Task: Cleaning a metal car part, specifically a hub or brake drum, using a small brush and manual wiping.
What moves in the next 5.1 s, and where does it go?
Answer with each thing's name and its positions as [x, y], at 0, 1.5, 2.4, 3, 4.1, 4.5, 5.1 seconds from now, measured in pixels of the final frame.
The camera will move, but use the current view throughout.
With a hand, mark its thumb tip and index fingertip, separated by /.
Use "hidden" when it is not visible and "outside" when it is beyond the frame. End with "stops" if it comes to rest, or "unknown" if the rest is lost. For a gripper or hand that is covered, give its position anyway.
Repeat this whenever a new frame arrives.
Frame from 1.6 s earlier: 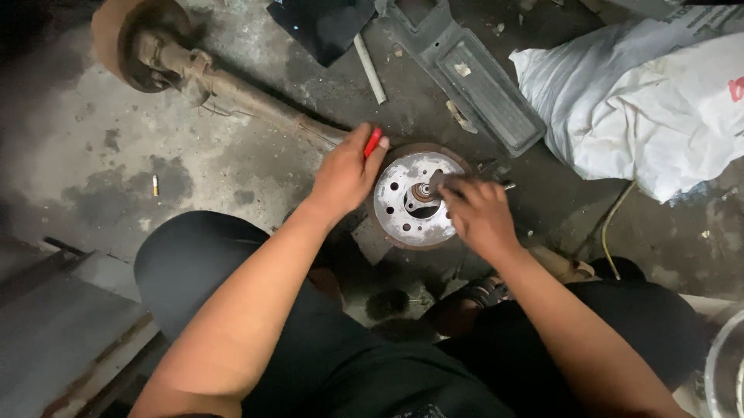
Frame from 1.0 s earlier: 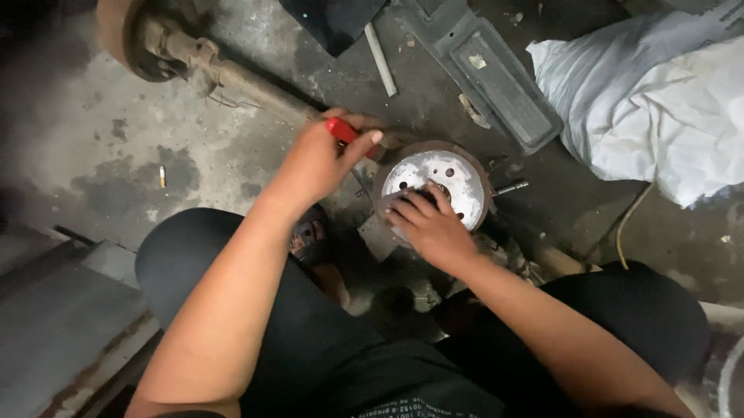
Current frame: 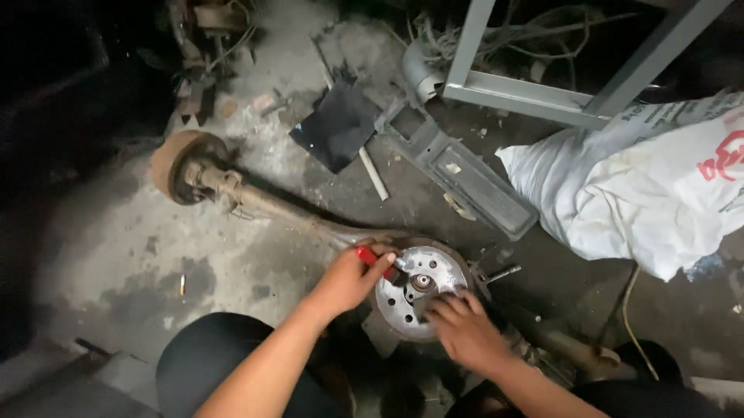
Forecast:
small red-handled brush: [379, 264] [369, 256] [370, 241] [376, 246] [374, 235] [374, 235] [374, 242]
dark gray sandpaper piece: [427, 307] [445, 267] [417, 246] [422, 262] [391, 300] [398, 287] [391, 307]
left hand: [392, 256]/[398, 258] [383, 255]/[365, 269] [381, 230]/[369, 252] [382, 230]/[373, 254] [381, 213]/[387, 211] [381, 217]/[387, 214] [381, 229]/[384, 233]
right hand: [440, 325]/[426, 311] [452, 286]/[444, 276] [418, 276]/[411, 264] [429, 283]/[422, 273] [399, 319]/[393, 312] [415, 299]/[407, 293] [406, 320]/[398, 315]

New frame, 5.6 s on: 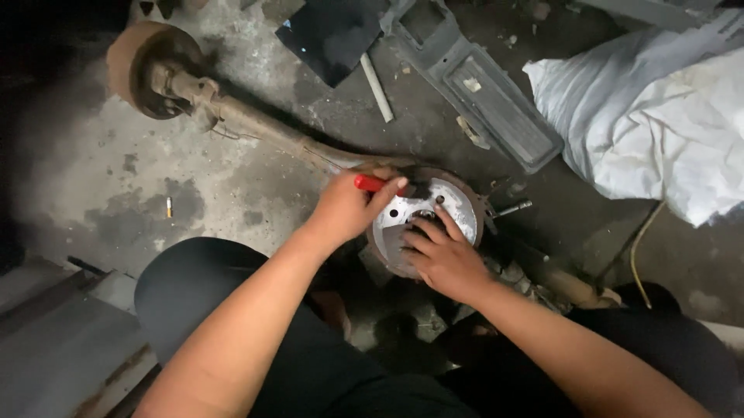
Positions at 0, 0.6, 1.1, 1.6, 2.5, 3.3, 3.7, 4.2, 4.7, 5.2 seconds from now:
small red-handled brush: [385, 187] [365, 171] [374, 180] [375, 175] [374, 182] [365, 173] [373, 184] [374, 188] stops
dark gray sandpaper piece: [399, 244] [404, 233] [418, 211] [409, 217] [444, 190] [430, 223] [425, 252] [459, 231] [465, 227] [434, 263]
left hand: [401, 181]/[398, 182] [377, 159]/[369, 180] [389, 171]/[373, 189] [391, 167]/[377, 186] [387, 175]/[377, 194] [381, 167]/[370, 177] [384, 176]/[372, 194] [389, 178]/[376, 198] stops
right hand: [408, 262]/[408, 258] [418, 252]/[413, 249] [428, 234]/[416, 224] [431, 232]/[418, 216] [453, 221]/[444, 209] [448, 241]/[435, 229] [442, 271]/[437, 266] [443, 259]/[441, 249] [462, 252]/[459, 235] [441, 281]/[431, 261]

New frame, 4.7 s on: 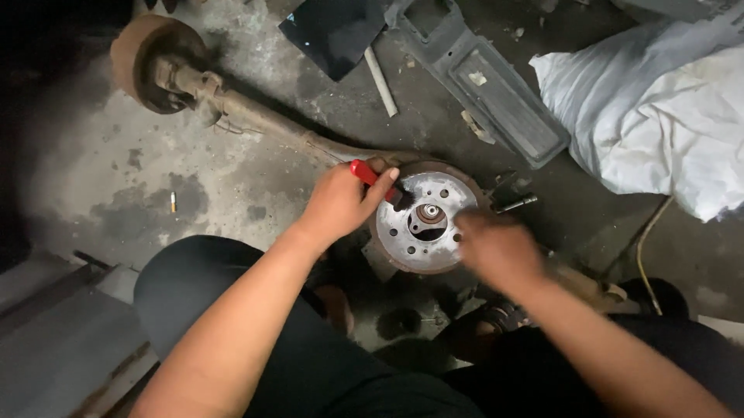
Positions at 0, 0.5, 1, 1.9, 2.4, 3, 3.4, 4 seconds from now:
small red-handled brush: [377, 183] [381, 183] [382, 188] [382, 174] [380, 170] [379, 167] [372, 160] [377, 167]
dark gray sandpaper piece: [467, 221] [436, 257] [464, 218] [436, 174] [394, 224] [433, 180] [407, 204] [394, 219]
left hand: [392, 175]/[378, 192] [393, 175]/[377, 192] [397, 185]/[382, 198] [391, 170]/[380, 190] [387, 160]/[385, 177] [388, 152]/[381, 167] [380, 149]/[373, 171] [387, 154]/[379, 166]
right hand: [464, 246]/[462, 229] [444, 275]/[433, 256] [456, 248]/[455, 227] [439, 204]/[435, 192] [419, 230]/[408, 220] [431, 216]/[422, 204] [416, 226]/[412, 216] [407, 230]/[400, 227]

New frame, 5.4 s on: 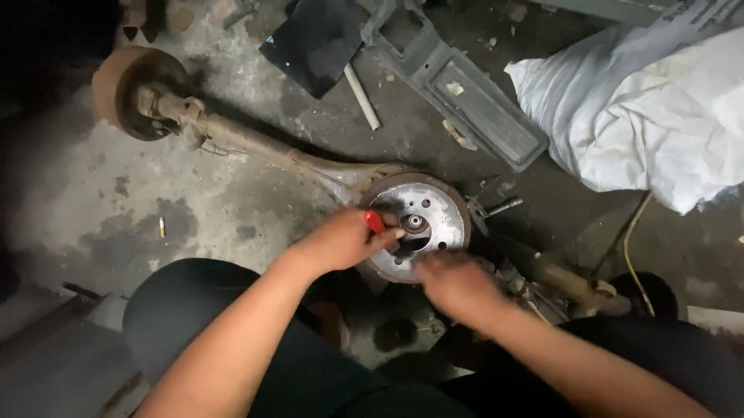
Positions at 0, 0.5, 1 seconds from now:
small red-handled brush: [379, 225] [367, 211] [343, 179]
dark gray sandpaper piece: [428, 261] [441, 229] [391, 207]
left hand: [403, 232]/[386, 245] [381, 213]/[363, 226] [355, 170]/[348, 191]
right hand: [432, 275]/[429, 267] [437, 247]/[435, 238] [401, 226]/[394, 217]

